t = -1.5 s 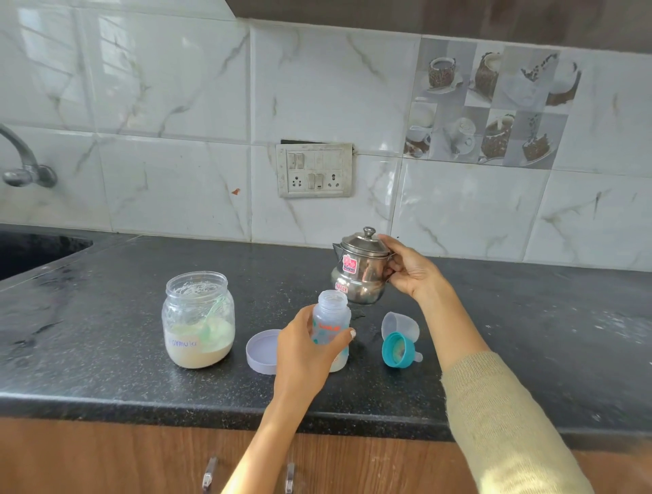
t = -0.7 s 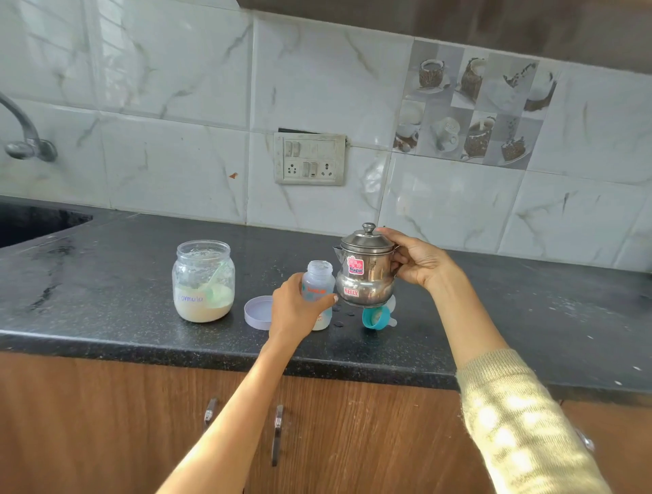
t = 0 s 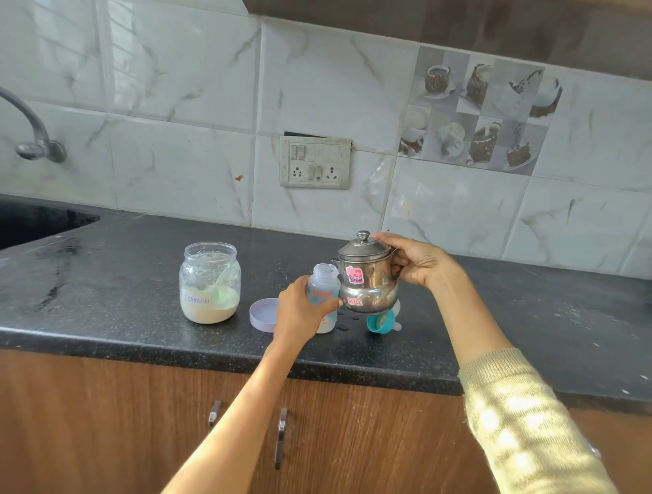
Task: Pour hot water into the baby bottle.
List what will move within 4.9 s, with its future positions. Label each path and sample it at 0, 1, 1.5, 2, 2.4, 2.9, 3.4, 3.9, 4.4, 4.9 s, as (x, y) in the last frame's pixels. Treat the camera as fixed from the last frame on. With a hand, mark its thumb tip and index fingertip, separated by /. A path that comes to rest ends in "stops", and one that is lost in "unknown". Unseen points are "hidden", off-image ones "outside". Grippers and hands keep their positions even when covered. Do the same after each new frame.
right hand: (374, 243)/(374, 240) (372, 237)/(371, 234) (372, 236)/(371, 232) (369, 231)/(367, 229) stops

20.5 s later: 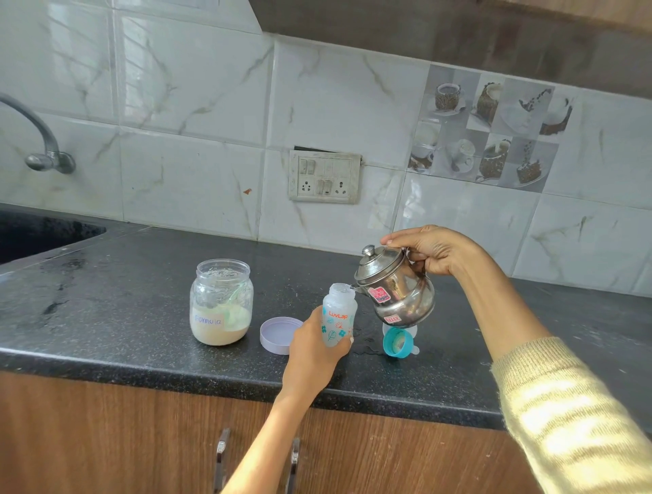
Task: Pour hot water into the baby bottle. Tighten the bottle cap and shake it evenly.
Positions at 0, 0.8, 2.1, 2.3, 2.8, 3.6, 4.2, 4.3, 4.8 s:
small steel kettle: (396, 286) (395, 286) (397, 284) (393, 267) (371, 260) (347, 260) (370, 285) stops
left hand: (349, 336)/(326, 304) (348, 335)/(327, 304) (350, 336)/(332, 308) (350, 335)/(333, 307) (350, 338)/(334, 305) (351, 335)/(331, 299) (350, 337)/(333, 306) (349, 337)/(334, 308) (348, 338)/(331, 318)
right hand: (385, 249)/(381, 245) (385, 249)/(382, 245) (388, 251)/(387, 247) (391, 243)/(391, 238) (382, 254)/(382, 252) (365, 265)/(367, 264) (393, 261)/(392, 264) (394, 271)/(392, 270) (389, 352)/(391, 322)

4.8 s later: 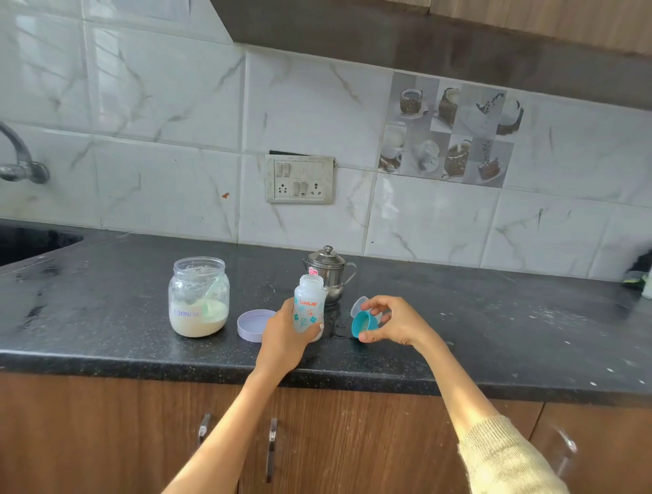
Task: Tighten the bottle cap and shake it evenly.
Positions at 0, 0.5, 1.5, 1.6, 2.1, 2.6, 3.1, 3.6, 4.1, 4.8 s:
teal screw ring with nipple: (365, 325) (356, 297) (308, 281) (308, 281) (311, 282) stops
clear plastic bottle cap: (362, 307) (362, 307) (362, 307) (362, 307) (362, 307) (362, 307) (362, 307) (362, 307) (362, 307) (349, 255)
right hand: (357, 335)/(360, 308) (348, 314)/(350, 280) (329, 290)/(298, 282) (327, 296)/(297, 283) (280, 271)/(319, 270) (329, 289)/(299, 275) (294, 289)/(332, 274) (310, 289)/(301, 276) (290, 283)/(324, 282) (344, 278)/(333, 237)

